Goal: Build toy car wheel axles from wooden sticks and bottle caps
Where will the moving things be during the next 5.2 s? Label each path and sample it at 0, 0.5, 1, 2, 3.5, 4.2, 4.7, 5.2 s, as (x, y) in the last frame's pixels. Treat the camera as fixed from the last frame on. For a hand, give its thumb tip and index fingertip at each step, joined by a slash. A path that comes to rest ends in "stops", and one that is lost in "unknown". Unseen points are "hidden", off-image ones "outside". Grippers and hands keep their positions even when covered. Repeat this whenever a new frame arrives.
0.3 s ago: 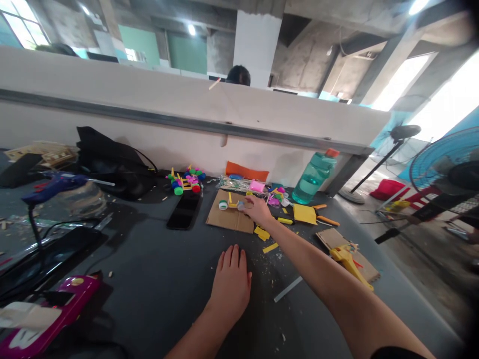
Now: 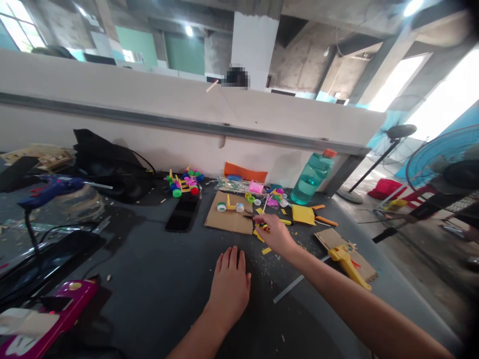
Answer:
yellow toy frame with green and white cap wheels: (281, 198) (281, 198) (281, 198) (281, 198) (281, 198) (276, 196) (282, 203) (278, 229)
left hand: (245, 272)/(244, 253) (252, 279)/(257, 279) (287, 239)/(287, 253) (281, 248)/(284, 229) (269, 238)/(265, 247) (270, 239)/(266, 248) (267, 237)/(268, 240) (277, 243)/(273, 230)
right hand: (259, 227)/(254, 221) (316, 262)/(309, 259) (308, 286)/(301, 258) (263, 259)/(257, 233) (291, 245)/(291, 244) (278, 199)/(275, 194) (284, 200)/(282, 196) (281, 229)/(279, 222)

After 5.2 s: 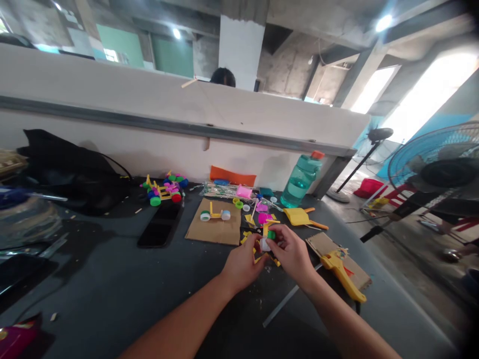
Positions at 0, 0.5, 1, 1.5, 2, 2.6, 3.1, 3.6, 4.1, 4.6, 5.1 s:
yellow toy frame with green and white cap wheels: (267, 238) (267, 245) (264, 246) (264, 242) (262, 242) (260, 239) (257, 237) (274, 209) (276, 213) stops
left hand: (266, 256)/(262, 241) (267, 257)/(264, 247) (264, 254)/(262, 245) (262, 253)/(259, 244) (261, 251)/(255, 242) (264, 248)/(256, 241) (264, 253)/(256, 241) (259, 252)/(257, 235) (257, 250)/(258, 236) stops
right hand: (270, 239)/(268, 231) (266, 246)/(267, 239) (269, 241)/(266, 237) (267, 245)/(266, 237) (268, 247)/(264, 234) (281, 231)/(279, 226) (264, 221)/(266, 224) (276, 208)/(273, 203) (279, 214)/(271, 209) (276, 203)/(271, 200) (268, 205)/(265, 202)

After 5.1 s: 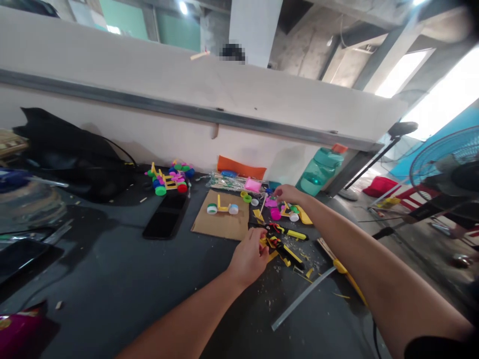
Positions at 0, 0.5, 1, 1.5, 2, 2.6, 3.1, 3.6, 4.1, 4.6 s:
yellow toy frame with green and white cap wheels: (291, 212) (291, 212) (291, 212) (291, 212) (291, 212) (289, 210) (281, 200) (285, 202) (289, 205) (285, 199)
small clear plastic bag: (271, 202) (271, 203) (277, 196) (270, 208) (257, 247) stops
large lump of pink clay: (271, 202) (271, 204) (276, 197) (268, 209) (255, 245) stops
left hand: (265, 248)/(268, 236) (264, 249)/(269, 236) (264, 248)/(269, 236) (251, 221)/(259, 224) (257, 226)/(264, 225) (261, 228)/(267, 228) stops
right hand: (278, 201)/(275, 197) (277, 202)/(276, 199) (283, 191)/(283, 192) (278, 205)/(279, 206) (285, 224)/(282, 215) (292, 219)/(291, 212) (281, 208)/(281, 205) (286, 210)/(285, 198) (291, 206)/(287, 198) (287, 209)/(286, 194)

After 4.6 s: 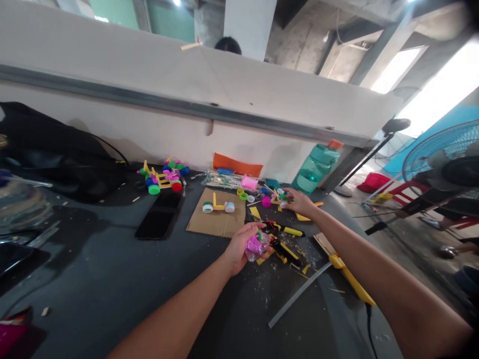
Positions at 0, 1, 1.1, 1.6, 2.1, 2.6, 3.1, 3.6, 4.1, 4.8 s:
small clear plastic bag: (257, 246) (277, 267) (280, 273) (287, 280) (290, 280) (292, 284) (289, 277) (287, 276) (288, 276) (282, 272)
large lump of pink clay: (254, 244) (275, 266) (278, 270) (284, 278) (288, 278) (293, 284) (290, 274) (288, 273) (289, 271) (290, 262)
small lump of green clay: (260, 236) (280, 253) (285, 258) (293, 268) (291, 264) (289, 259) (287, 258) hidden hidden (279, 256)
left hand: (259, 228)/(264, 227) (278, 241)/(286, 239) (284, 246)/(290, 241) (289, 273)/(292, 246) (289, 271)/(288, 244) (300, 276)/(287, 242) (290, 270)/(292, 250) (287, 257)/(284, 256) (286, 257)/(284, 255) (279, 253)/(283, 252)
right hand: (283, 206)/(282, 191) (292, 265)/(282, 258) (291, 271)/(285, 260) (298, 275)/(287, 264) (302, 274)/(287, 261) (296, 286)/(285, 273) (290, 284)/(288, 271) (290, 278)/(287, 271) (292, 277)/(282, 261) (298, 267)/(294, 259)

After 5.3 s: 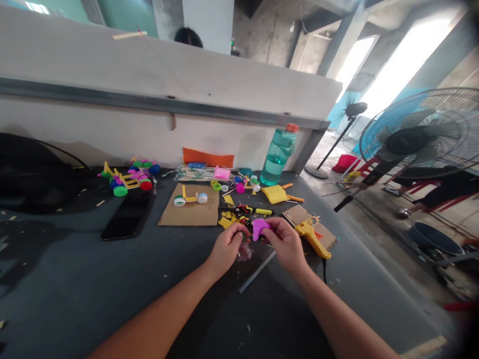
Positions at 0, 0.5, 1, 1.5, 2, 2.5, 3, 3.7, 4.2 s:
small clear plastic bag: (244, 251) (243, 263) (243, 263) (237, 253) (241, 261) (242, 260) (240, 255) (235, 245) (235, 237)
large lump of pink clay: (259, 228) (252, 234) (251, 237) (242, 230) (254, 237) (260, 234) (245, 232) (230, 222) (229, 221)
small lump of green clay: (243, 236) (241, 240) (240, 241) (243, 239) (246, 237) (256, 274) (256, 274) (248, 239) (241, 238)
left hand: (243, 234)/(249, 235) (256, 238)/(254, 232) (256, 238)/(254, 243) (248, 228)/(247, 229) (256, 239)/(253, 239) (254, 234)/(253, 238) (251, 231)/(253, 225) (224, 212)/(237, 219) (224, 212)/(236, 218)
right hand: (263, 229)/(264, 224) (256, 240)/(255, 229) (260, 242)/(258, 239) (267, 240)/(264, 237) (253, 248)/(251, 233) (260, 236)/(260, 228) (254, 251)/(253, 232) (250, 246)/(246, 239) (241, 243)/(237, 237)

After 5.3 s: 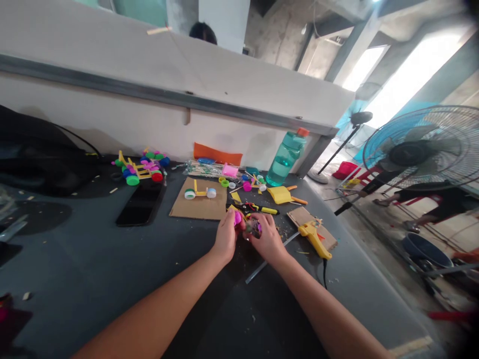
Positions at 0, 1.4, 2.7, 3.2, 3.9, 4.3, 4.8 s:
small clear plastic bag: (250, 229) (207, 183) stops
large lump of pink clay: (237, 217) (223, 211) (222, 189) stops
small piece of pink clay: (259, 228) hidden hidden (226, 210) (231, 211) stops
small lump of green clay: (251, 229) (203, 183) stops
left hand: (234, 209)/(241, 219) (219, 202)/(227, 207) (228, 207)/(229, 206) (226, 204)/(228, 206) (233, 207)/(234, 211) stops
right hand: (251, 233)/(249, 220) (223, 195)/(220, 193) (228, 189)/(224, 178) (230, 214)/(217, 205) (254, 182)/(254, 173) (254, 182)/(253, 176) (261, 184)/(259, 180)

